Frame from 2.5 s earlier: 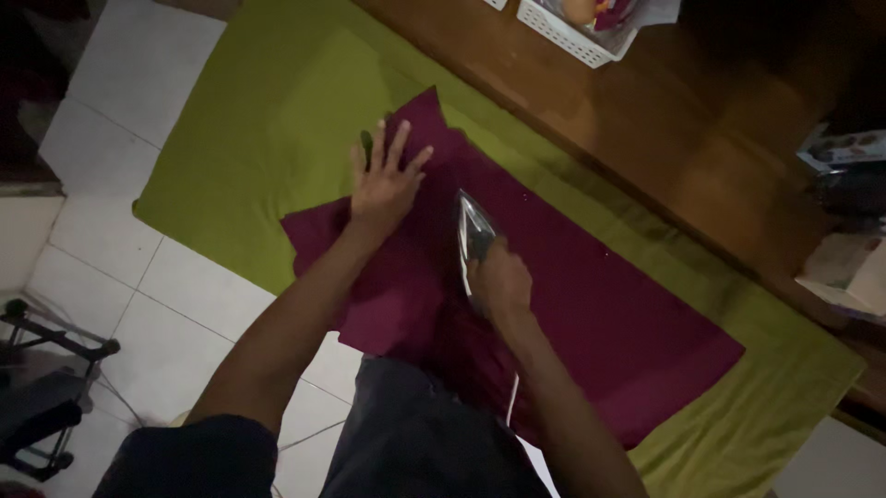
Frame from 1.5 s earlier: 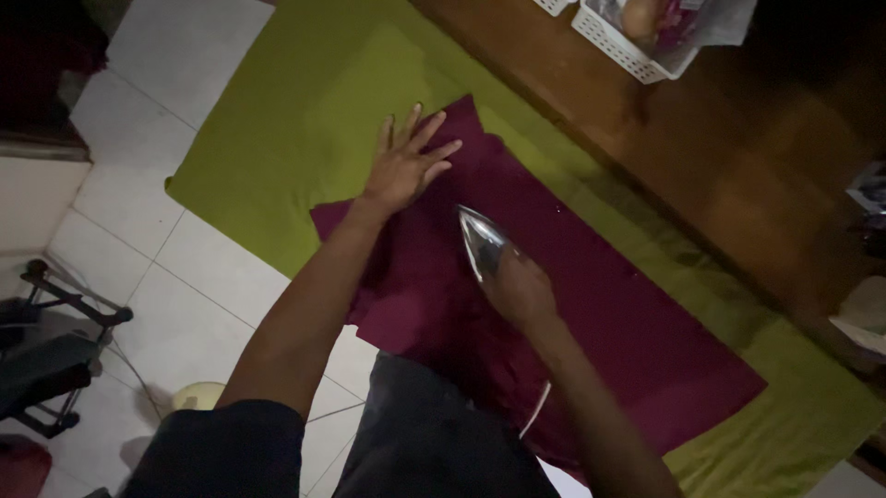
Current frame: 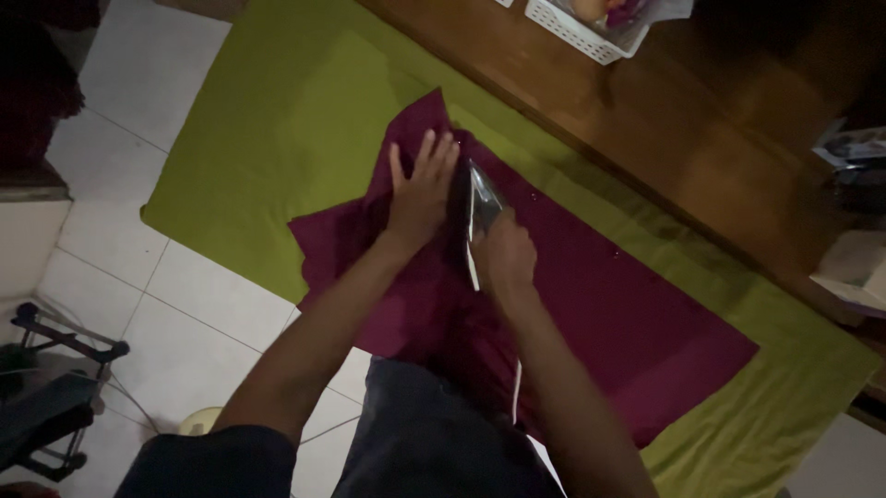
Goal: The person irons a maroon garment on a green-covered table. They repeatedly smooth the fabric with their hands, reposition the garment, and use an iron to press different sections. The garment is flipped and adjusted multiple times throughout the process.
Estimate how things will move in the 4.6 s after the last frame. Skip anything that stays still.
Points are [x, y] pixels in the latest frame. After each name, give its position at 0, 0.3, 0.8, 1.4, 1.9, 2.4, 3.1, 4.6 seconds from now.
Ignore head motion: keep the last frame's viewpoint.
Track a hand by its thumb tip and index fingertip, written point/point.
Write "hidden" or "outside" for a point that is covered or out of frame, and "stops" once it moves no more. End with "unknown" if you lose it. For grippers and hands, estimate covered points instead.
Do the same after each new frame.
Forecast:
clothes iron: [485, 219] [496, 240] [492, 252] [485, 257] [478, 221] [485, 228] [525, 271] [569, 297]
left hand: [437, 184]/[452, 145] [454, 204]/[457, 171] [459, 196]/[462, 165] [455, 188]/[463, 164] [435, 182]/[451, 153] [442, 190]/[461, 169] [474, 216]/[473, 179] [479, 220]/[474, 179]
right hand: [480, 230]/[501, 226] [493, 253]/[516, 250] [491, 271]/[514, 262] [482, 275]/[503, 266] [471, 233]/[494, 229] [482, 241]/[502, 234] [521, 286]/[545, 281] [570, 301]/[586, 309]

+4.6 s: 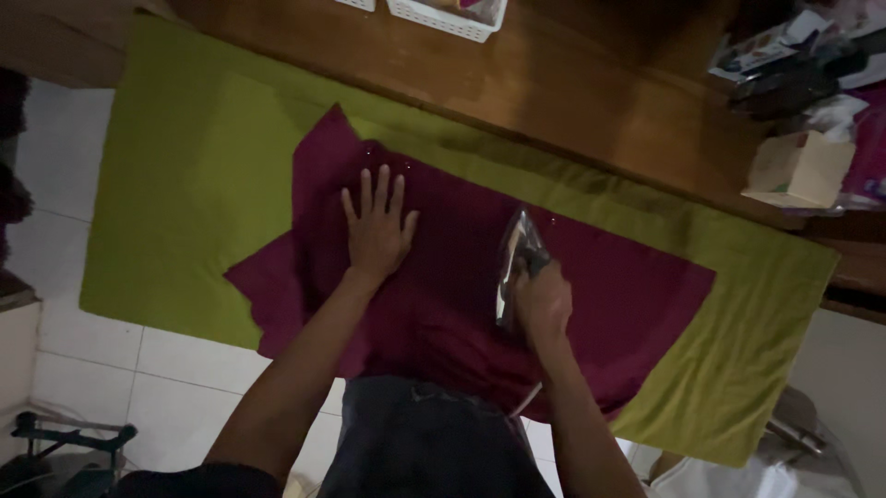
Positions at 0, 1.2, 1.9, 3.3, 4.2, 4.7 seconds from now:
clothes iron: [521, 263] [569, 277] [591, 293] [664, 303] [687, 339] [628, 344]
left hand: [414, 214]/[398, 176] [486, 244]/[481, 206] [510, 326]/[516, 286] [540, 356]/[551, 318] [530, 354]/[542, 316] [463, 352]/[456, 302]
right hand: [520, 266]/[541, 269] [570, 275]/[589, 290] [593, 293]/[606, 306] [672, 298]/[683, 315] [713, 322]/[716, 336] [630, 354]/[645, 338]

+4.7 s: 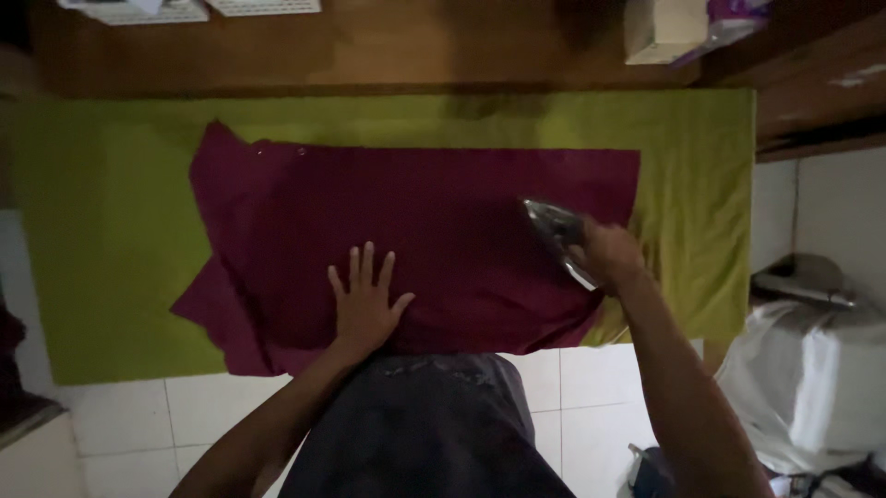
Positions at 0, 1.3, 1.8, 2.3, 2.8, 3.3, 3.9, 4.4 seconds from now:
clothes iron: [565, 241] [504, 272] [445, 271] [499, 267] [603, 228] [650, 209] [801, 231] [808, 286]
left hand: [411, 297]/[389, 254] [379, 313]/[330, 259] [387, 312]/[326, 257] [386, 312]/[324, 257] [381, 308]/[320, 250] [380, 306]/[318, 247] [460, 293]/[419, 240] [544, 364]/[550, 315]
right hand: [567, 248]/[580, 231] [530, 283]/[519, 278] [437, 305]/[471, 279] [488, 277]/[503, 262] [607, 199]/[630, 211] [648, 183]/[665, 186] [803, 193]/[789, 192] [742, 276]/[756, 264]

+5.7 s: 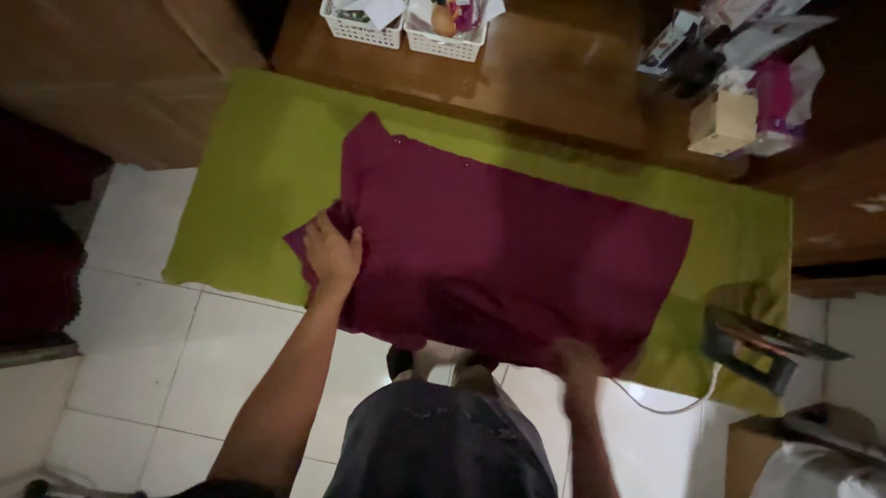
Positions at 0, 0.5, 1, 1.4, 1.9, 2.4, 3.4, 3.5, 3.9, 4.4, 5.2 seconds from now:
maroon shirt: [491, 256] [497, 253] [544, 278] [573, 309] [633, 440] [650, 480] [539, 409] [532, 411] [545, 421] [621, 460] [483, 451]
left hand: [356, 231]/[321, 213] [351, 218]/[360, 209] [415, 270]/[419, 251] [426, 336]/[430, 320] [526, 483]/[546, 458] outside [529, 406]/[525, 389] [526, 413]/[521, 386] [445, 390]/[456, 360] [304, 327]/[330, 299] [194, 338]/[201, 314]
right hand: [565, 355]/[558, 348] [387, 337]/[409, 321] [413, 283]/[418, 274] [526, 353]/[523, 348] outside/[660, 473] outside [545, 414]/[543, 363] [553, 410]/[547, 363] [720, 455]/[687, 404] outside [854, 470]/[836, 426]

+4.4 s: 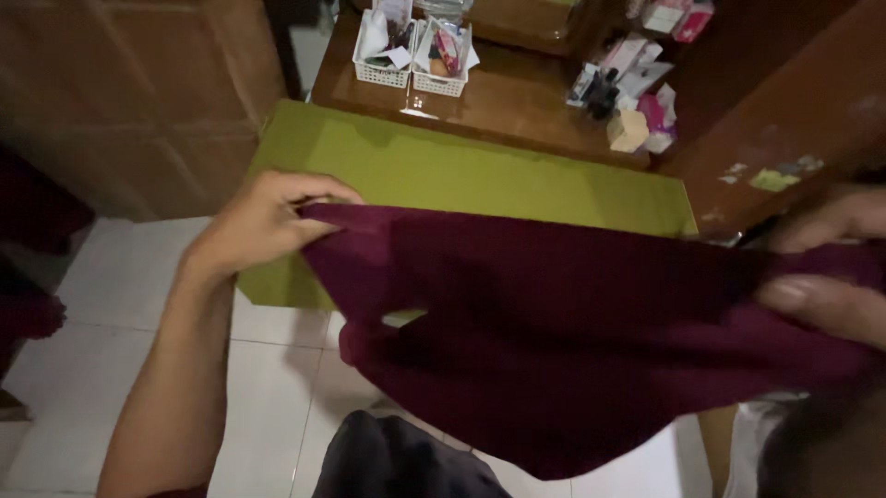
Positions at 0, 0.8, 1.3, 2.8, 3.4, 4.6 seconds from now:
maroon shirt: [554, 318] [459, 374] [464, 290] [456, 236] [454, 227] [453, 247]
left hand: [342, 231]/[361, 208] [234, 276]/[237, 263] [265, 222]/[260, 216] [341, 137]/[337, 138] [334, 157]/[300, 157] [339, 241]/[327, 244]
right hand: [760, 288]/[772, 270] [686, 304]/[678, 290] [665, 238]/[667, 232] [581, 197]/[580, 188] [542, 221]/[556, 208] [490, 305]/[496, 294]

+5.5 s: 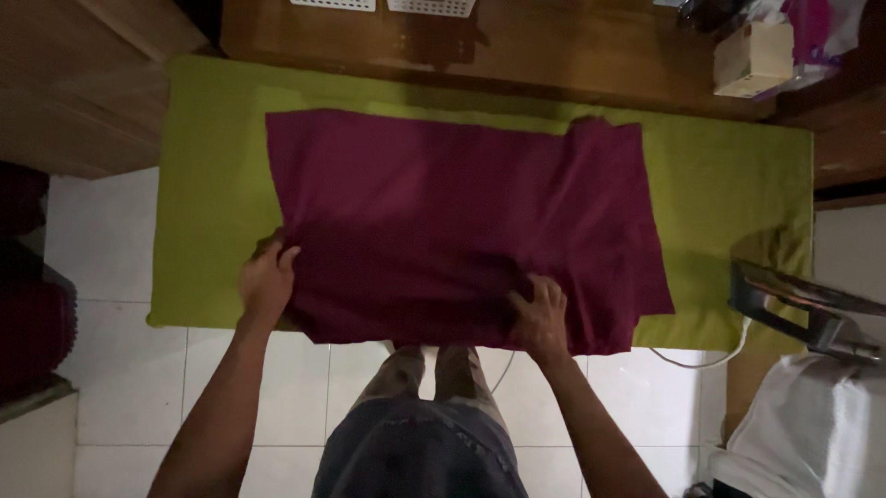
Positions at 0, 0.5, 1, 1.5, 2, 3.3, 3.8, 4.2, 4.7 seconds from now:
maroon shirt: [464, 232] [464, 235] [453, 233] [460, 228] [458, 226] [455, 221] [455, 221] [458, 220] [461, 212]
left hand: [295, 250]/[283, 248] [410, 229]/[407, 217] [550, 230]/[538, 192] [552, 246]/[545, 196] [547, 251]/[545, 200] [483, 176]/[463, 139] [448, 134]/[433, 114] [442, 129]/[438, 125] [431, 121]/[428, 113]
right hand: [520, 311]/[508, 293] [615, 262]/[639, 261] [654, 276]/[660, 278] [676, 263]/[691, 263] [574, 164]/[580, 156] [547, 195]/[576, 171] [500, 202]/[516, 176] [562, 155]/[558, 127] [583, 137]/[580, 127]

